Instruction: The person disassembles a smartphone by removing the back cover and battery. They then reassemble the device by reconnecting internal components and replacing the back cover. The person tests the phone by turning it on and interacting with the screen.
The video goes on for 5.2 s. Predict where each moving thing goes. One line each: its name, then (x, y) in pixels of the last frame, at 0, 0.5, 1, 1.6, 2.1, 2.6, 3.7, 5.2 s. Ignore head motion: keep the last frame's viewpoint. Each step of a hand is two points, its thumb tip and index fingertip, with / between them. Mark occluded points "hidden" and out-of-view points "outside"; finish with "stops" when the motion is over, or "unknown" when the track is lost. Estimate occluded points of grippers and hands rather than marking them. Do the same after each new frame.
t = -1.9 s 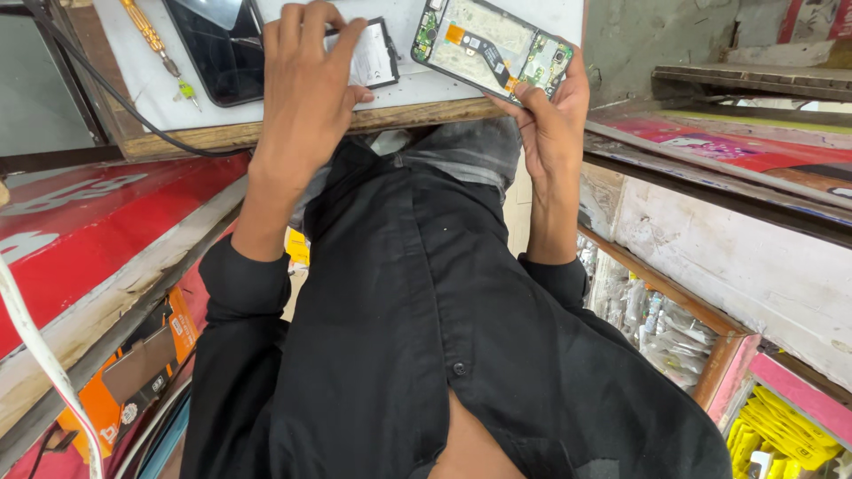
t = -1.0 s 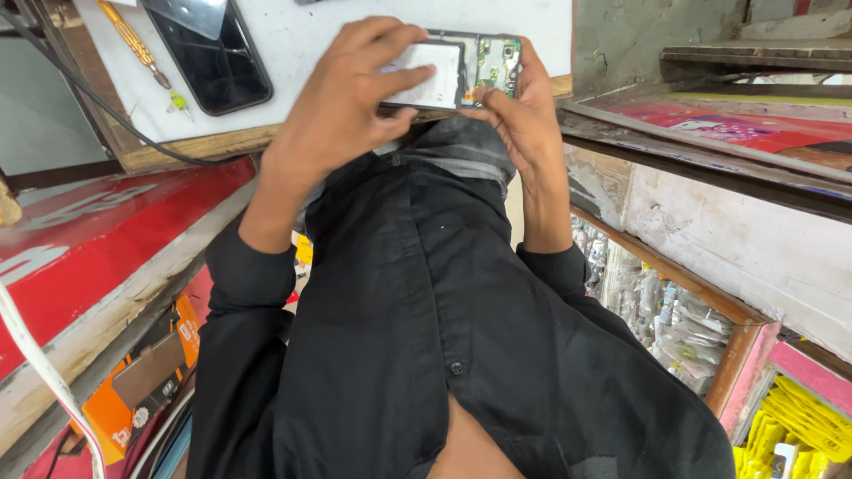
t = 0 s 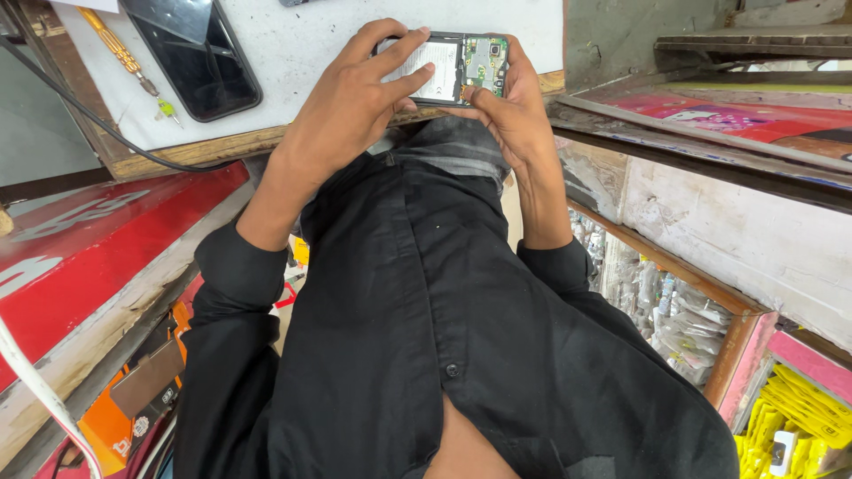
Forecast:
smartphone with exposed circuit boards: (438, 69) (439, 66) (444, 65) (440, 73) (439, 87) (440, 128) (458, 77) (461, 112)
phone battery with white label: (422, 69) (423, 68) (427, 67) (427, 75) (419, 93) (426, 142) (453, 96) (453, 147)
left hand: (412, 105)/(430, 70) (415, 99)/(437, 70) (427, 98)/(439, 67) (426, 105)/(375, 19) (429, 116)/(395, 48) (434, 164)/(443, 124) (448, 131)/(428, 79) (456, 110)/(442, 65)
right hand: (467, 90)/(477, 36) (469, 89)/(479, 35) (472, 87)/(484, 31) (479, 95)/(493, 37) (481, 110)/(485, 50) (479, 130)/(467, 66) (479, 93)/(510, 16) (485, 97)/(492, 88)

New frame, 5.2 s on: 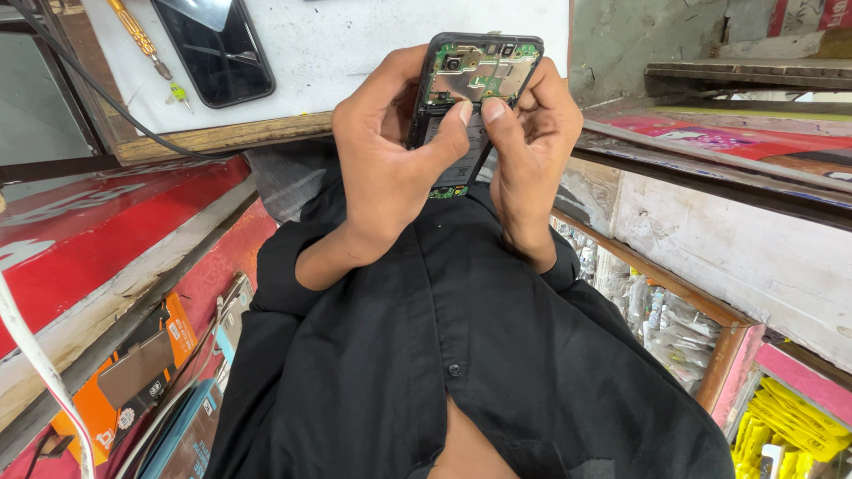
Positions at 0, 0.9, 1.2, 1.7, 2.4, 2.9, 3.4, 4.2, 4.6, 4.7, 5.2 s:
smartphone with exposed circuit boards: (469, 113) (477, 104) (473, 104) (455, 107) (442, 99) (462, 53) (469, 34) (507, 83) (525, 108) (518, 123) (521, 138)
phone battery with white label: (459, 146) (467, 135) (461, 135) (440, 136) (424, 126) (447, 65) (450, 41) (488, 103) (512, 133) (506, 152) (515, 168)
left hand: (465, 110)/(455, 65) (464, 133)/(450, 57) (453, 136)/(439, 58) (435, 129)/(432, 37) (421, 114)/(427, 27) (397, 82)/(367, 2) (388, 87)/(330, 6) (442, 154)/(422, 104) (465, 183)/(458, 138) (468, 167)/(474, 138) (490, 157)/(490, 151)
right hand: (492, 101)/(499, 92) (502, 73)/(502, 66) (500, 91)/(499, 71) (492, 96)/(492, 48) (475, 79)/(484, 54) (522, 32)/(539, 13) (532, 34)/(549, 21) (552, 52)/(589, 27) (555, 73)/(593, 29) (545, 85)/(573, 32) (520, 122)/(546, 63)

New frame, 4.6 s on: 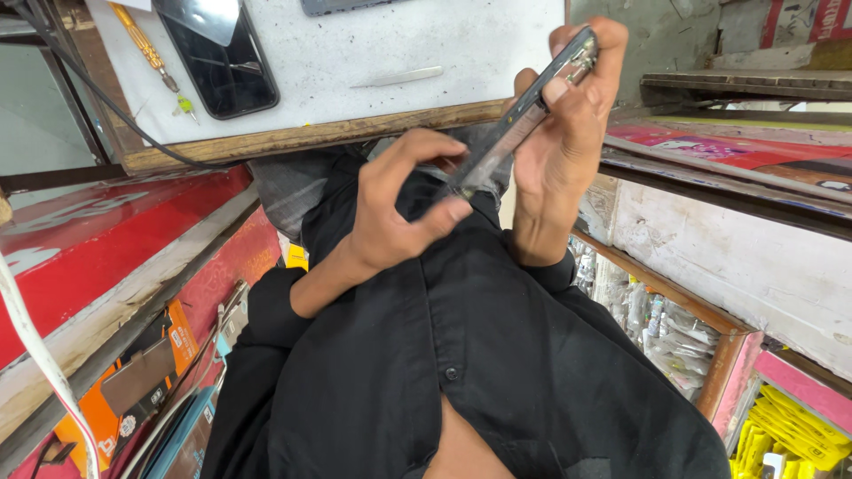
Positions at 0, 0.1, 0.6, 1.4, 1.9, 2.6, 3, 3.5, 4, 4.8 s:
smartphone with exposed circuit boards: (519, 120) (513, 134) (516, 148) (507, 140) (503, 145) (500, 143) (491, 137) (482, 134) (478, 128) (465, 111)
phone battery with white label: (507, 144) (502, 162) (511, 177) (502, 166) (500, 171) (496, 168) (489, 162) (480, 158) (478, 152) (468, 136)
left hand: (462, 192)/(455, 149) (465, 176)/(471, 148) (486, 167)/(486, 161) (478, 155)/(476, 152) (475, 158)/(474, 154) (469, 154)/(469, 152) (460, 144)/(459, 145) (447, 143)/(445, 144) (442, 137)/(442, 135) (427, 121)/(427, 119)
right hand: (548, 86)/(583, 45) (538, 98)/(564, 48) (515, 133)/(539, 78) (503, 125)/(520, 67) (499, 128)/(516, 74) (492, 124)/(508, 70) (482, 114)/(497, 54) (468, 113)/(482, 48) (459, 105)/(472, 44) (442, 85)/(451, 21)

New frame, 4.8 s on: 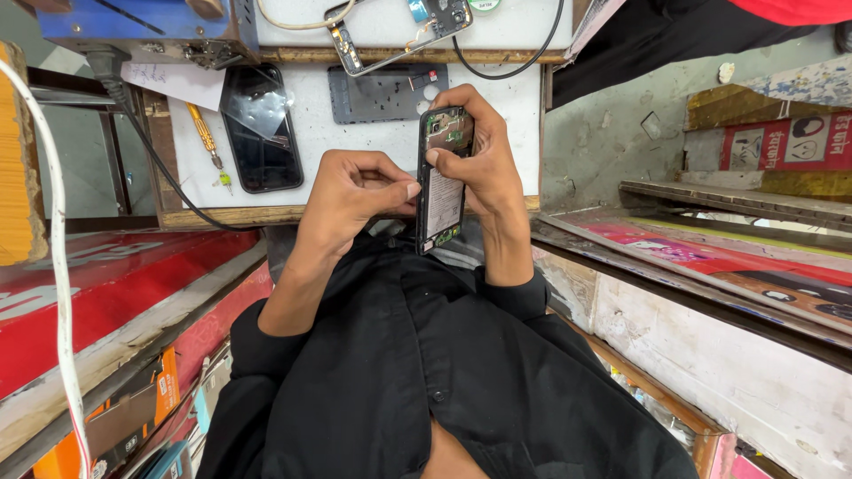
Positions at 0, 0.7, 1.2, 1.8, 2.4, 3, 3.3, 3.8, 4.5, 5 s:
smartphone with exposed circuit boards: (443, 180) (447, 182) (448, 182) (449, 182) (416, 104) (468, 104) (472, 110) (472, 94) (426, 56) (417, 47)
phone battery with white label: (445, 200) (448, 202) (447, 202) (449, 202) (416, 120) hidden hidden hidden hidden hidden
left hand: (412, 185)/(413, 183) (417, 185)/(418, 185) (419, 187)/(417, 186) (419, 184)/(418, 182) (411, 133)/(399, 113) (432, 179)/(433, 149) (438, 186)/(440, 169) (425, 170)/(423, 150) (393, 105)/(403, 101) (399, 102)/(392, 96)
right hand: (427, 158)/(436, 113) (432, 159)/(442, 112) (433, 160)/(443, 113) (433, 157)/(442, 114) (425, 120)/(453, 64) (499, 106)/(481, 64) (528, 100)/(451, 73) (530, 84)/(458, 44) (475, 20)/(404, 40) (465, 14)/(388, 30)

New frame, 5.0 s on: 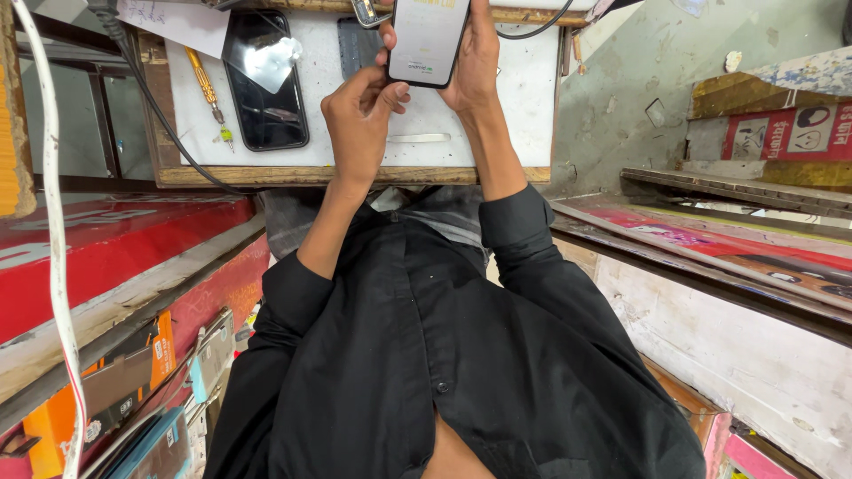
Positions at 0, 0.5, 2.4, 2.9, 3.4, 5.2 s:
smartphone with exposed circuit boards: (429, 27) (425, 16) outside outside outside outside
left hand: (407, 85)/(401, 77) (389, 89)/(389, 67) unknown
right hand: outside/(399, 8) outside outside outside outside (401, 11)/outside

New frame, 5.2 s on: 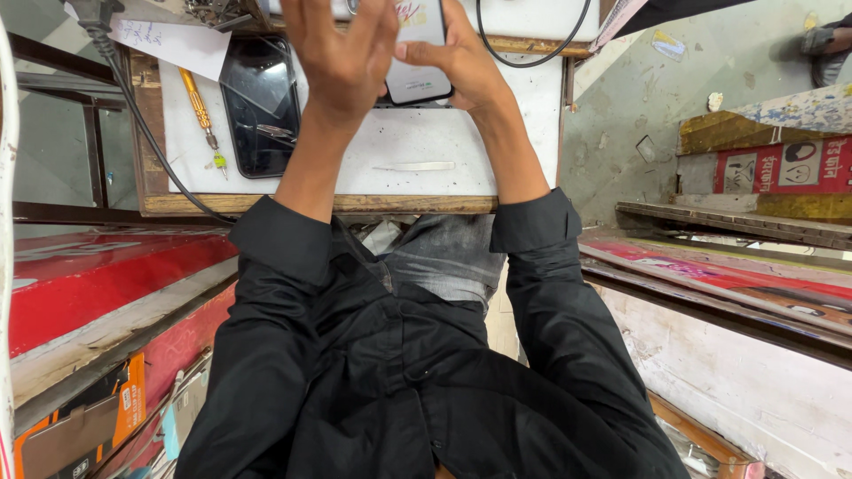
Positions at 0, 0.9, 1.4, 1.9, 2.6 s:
smartphone with exposed circuit boards: (414, 40) (435, 33) (433, 35) (420, 37) (424, 36)
right hand: (401, 52)/(399, 0) (441, 18)/outside (438, 21)/outside (412, 35)/outside (436, 18)/outside

